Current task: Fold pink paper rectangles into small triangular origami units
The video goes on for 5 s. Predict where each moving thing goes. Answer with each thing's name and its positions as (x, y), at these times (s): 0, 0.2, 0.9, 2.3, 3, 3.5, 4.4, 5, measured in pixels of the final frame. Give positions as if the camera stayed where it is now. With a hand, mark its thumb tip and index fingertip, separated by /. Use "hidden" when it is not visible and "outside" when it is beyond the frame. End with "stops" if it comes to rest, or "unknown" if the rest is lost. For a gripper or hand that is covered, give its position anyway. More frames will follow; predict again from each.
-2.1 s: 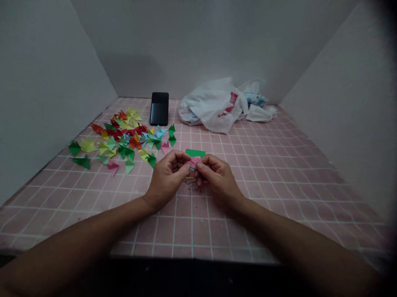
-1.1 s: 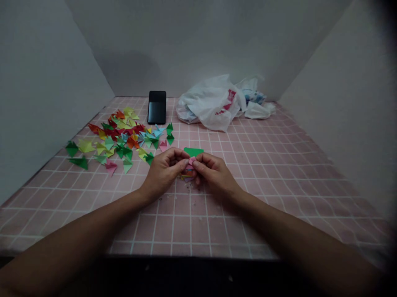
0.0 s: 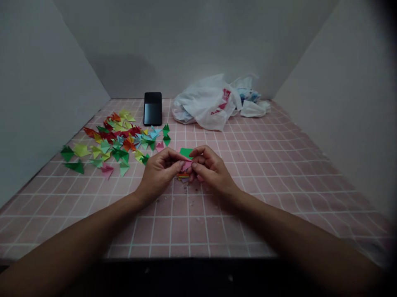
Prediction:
small pink folded paper: (187, 166) (187, 166) (188, 165) (186, 162) (188, 158) (187, 164) stops
right hand: (190, 165)/(191, 158) (191, 164)/(192, 157) (194, 161)/(192, 161) (189, 159)/(192, 158) (189, 159)/(191, 165) (188, 161)/(192, 169) (188, 164)/(190, 163) (190, 163)/(189, 170)

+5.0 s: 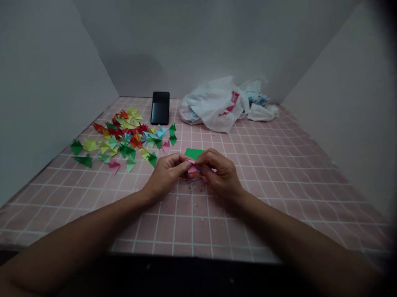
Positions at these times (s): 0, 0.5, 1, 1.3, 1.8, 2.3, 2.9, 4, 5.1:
left hand: (194, 162)/(194, 165) (194, 161)/(193, 164) (194, 162)/(190, 160) (195, 163)/(192, 162) (195, 164)/(192, 157) (193, 162)/(190, 160) (192, 159)/(191, 163) (192, 156)/(187, 159) (193, 161)/(187, 155)
right hand: (197, 163)/(196, 169) (197, 164)/(199, 165) (197, 163)/(201, 161) (197, 161)/(199, 165) (199, 163)/(200, 161) (198, 165)/(199, 167) (198, 166)/(194, 173) (196, 163)/(196, 167) (201, 157)/(200, 166)

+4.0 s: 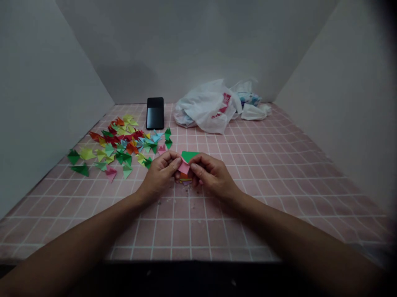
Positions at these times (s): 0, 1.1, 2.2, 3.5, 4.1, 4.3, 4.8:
left hand: (185, 159)/(181, 163) (187, 164)/(181, 158) (189, 166)/(185, 161) (190, 165)/(182, 164) (186, 167)/(186, 170) (182, 168)/(186, 170) (186, 170)/(185, 173)

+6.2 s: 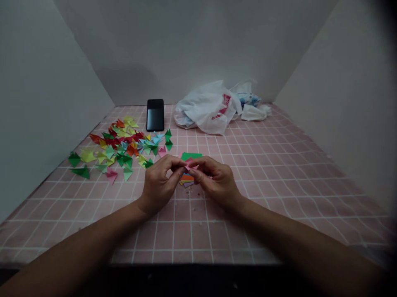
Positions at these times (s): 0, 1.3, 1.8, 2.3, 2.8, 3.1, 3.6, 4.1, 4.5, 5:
left hand: (183, 167)/(186, 167) (186, 163)/(185, 167) (188, 167)/(186, 167) (187, 169)/(187, 169) (187, 170)/(186, 169) (188, 171)/(187, 171) (188, 171)/(188, 171) (189, 169)/(186, 172) (190, 170)/(186, 174) (186, 168)/(180, 171)
right hand: (188, 170)/(189, 167) (191, 165)/(194, 166) (193, 166)/(194, 166) (191, 168)/(194, 168) (191, 168)/(194, 169) (191, 168)/(195, 170) (192, 168)/(196, 172) (193, 169)/(196, 172) (192, 168)/(197, 173) (194, 163)/(198, 162)

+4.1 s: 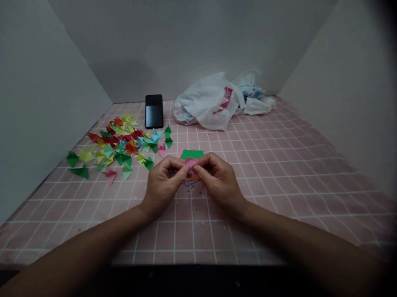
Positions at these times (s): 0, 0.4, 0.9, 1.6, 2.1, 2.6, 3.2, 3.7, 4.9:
left hand: (190, 167)/(186, 171) (191, 169)/(186, 173) (186, 166)/(180, 170) (189, 169)/(180, 160) (191, 166)/(186, 165) (191, 167)/(189, 168) (190, 164)/(186, 169) stops
right hand: (193, 167)/(197, 170) (193, 167)/(198, 171) (195, 161)/(199, 159) (191, 165)/(196, 169) (189, 166)/(196, 173) (189, 166)/(195, 172) stops

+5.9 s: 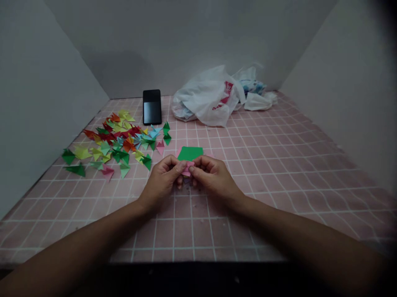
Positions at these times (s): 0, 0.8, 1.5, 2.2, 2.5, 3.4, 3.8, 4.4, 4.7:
right hand: (186, 166)/(192, 171) (184, 169)/(194, 176) (186, 164)/(191, 172) (191, 159)/(195, 166) (189, 164)/(191, 157) (193, 163)/(190, 171) (193, 163)/(190, 169) (192, 158)/(190, 160) (188, 161)/(193, 170)

